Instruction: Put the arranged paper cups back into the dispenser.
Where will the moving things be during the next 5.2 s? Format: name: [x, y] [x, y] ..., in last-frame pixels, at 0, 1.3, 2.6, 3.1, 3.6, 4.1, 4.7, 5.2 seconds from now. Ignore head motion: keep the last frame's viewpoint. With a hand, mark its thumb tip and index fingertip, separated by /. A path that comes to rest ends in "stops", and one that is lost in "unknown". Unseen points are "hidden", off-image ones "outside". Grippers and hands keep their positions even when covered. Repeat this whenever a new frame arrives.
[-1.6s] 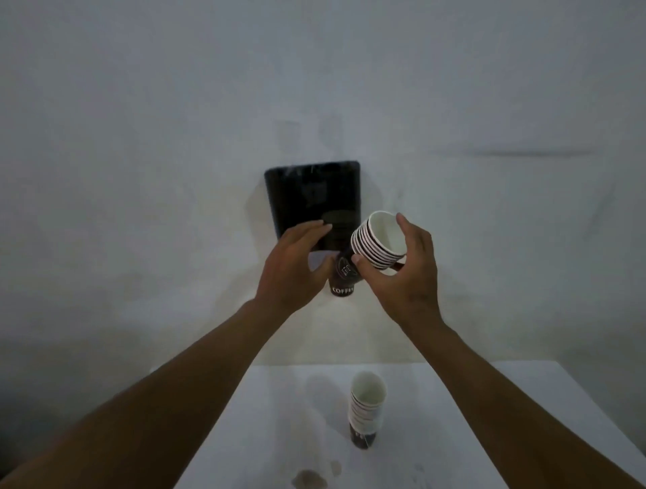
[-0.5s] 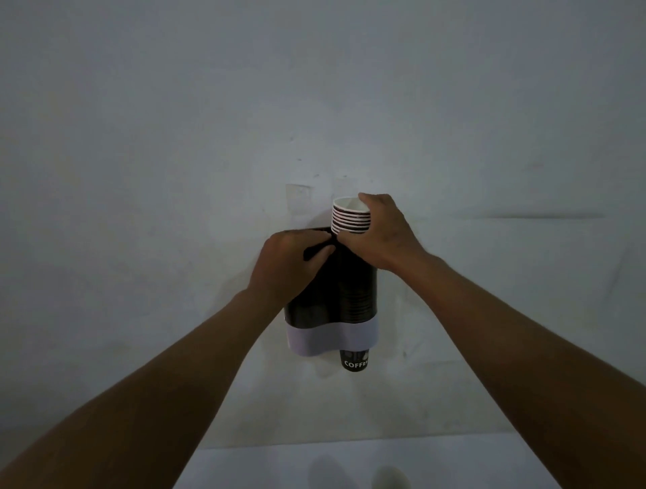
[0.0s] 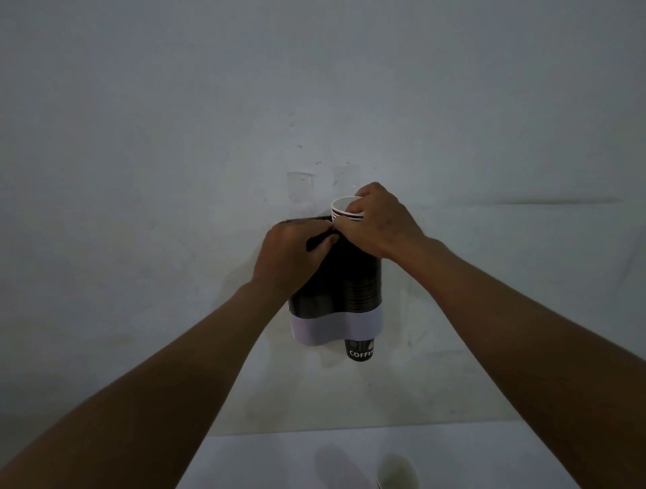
short stack of paper coffee cups: [347, 212] [360, 263] stops
tall stack of paper coffee cups: [397, 474] [397, 474] [384, 451] [345, 382] [276, 239] [269, 167] [307, 204] [313, 302]
left hand: [334, 236]/[337, 221] [387, 369]/[379, 344] [380, 455]/[373, 431] [360, 410]/[345, 374] [314, 228]/[292, 219] [300, 158]/[251, 151] [329, 211]/[295, 190] [328, 215]/[283, 203]
right hand: [330, 218]/[342, 222] [414, 367]/[408, 346] [386, 422]/[386, 406] [365, 349]/[350, 337] [344, 245]/[333, 230] [331, 235]/[350, 212] [341, 242]/[360, 214] [343, 242]/[361, 213]

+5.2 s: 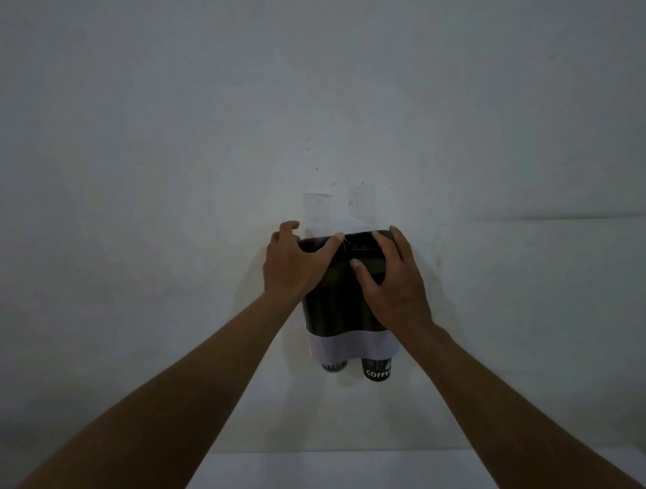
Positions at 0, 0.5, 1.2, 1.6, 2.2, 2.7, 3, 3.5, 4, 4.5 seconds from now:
left hand: [343, 235]/[300, 223] [330, 307]/[290, 282] [342, 378]/[330, 351] [348, 372]/[327, 352] [348, 371]/[328, 350] [350, 371]/[331, 352] [352, 371]/[330, 351] [348, 376]/[327, 354] [350, 376]/[326, 356] [345, 413]/[312, 377]
right hand: [358, 261]/[376, 231] [373, 306]/[403, 268] [362, 376]/[383, 344] [364, 377]/[380, 344] [366, 373]/[381, 345] [366, 366]/[383, 341] [364, 376]/[384, 343] [366, 377]/[380, 346] [368, 375]/[381, 342] [370, 396]/[403, 357]

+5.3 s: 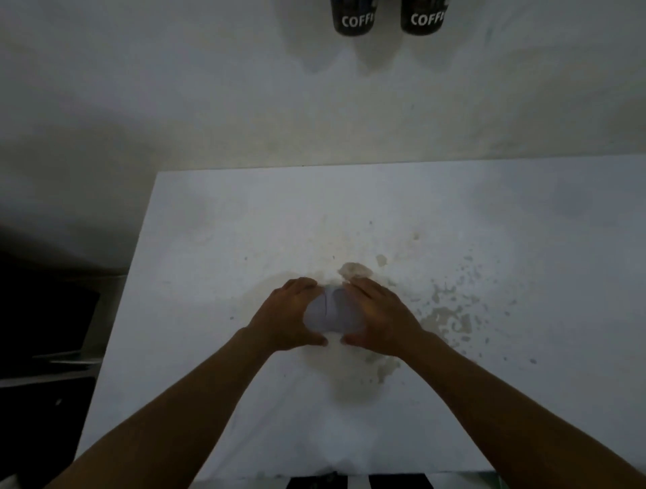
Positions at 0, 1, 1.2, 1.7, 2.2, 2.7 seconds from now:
lavender dispenser lid: [330, 310] outside hidden hidden hidden hidden
left hand: [328, 348]/[319, 291] [396, 31]/outside outside outside outside outside
right hand: [342, 340]/[348, 282] [444, 17]/outside outside outside outside outside

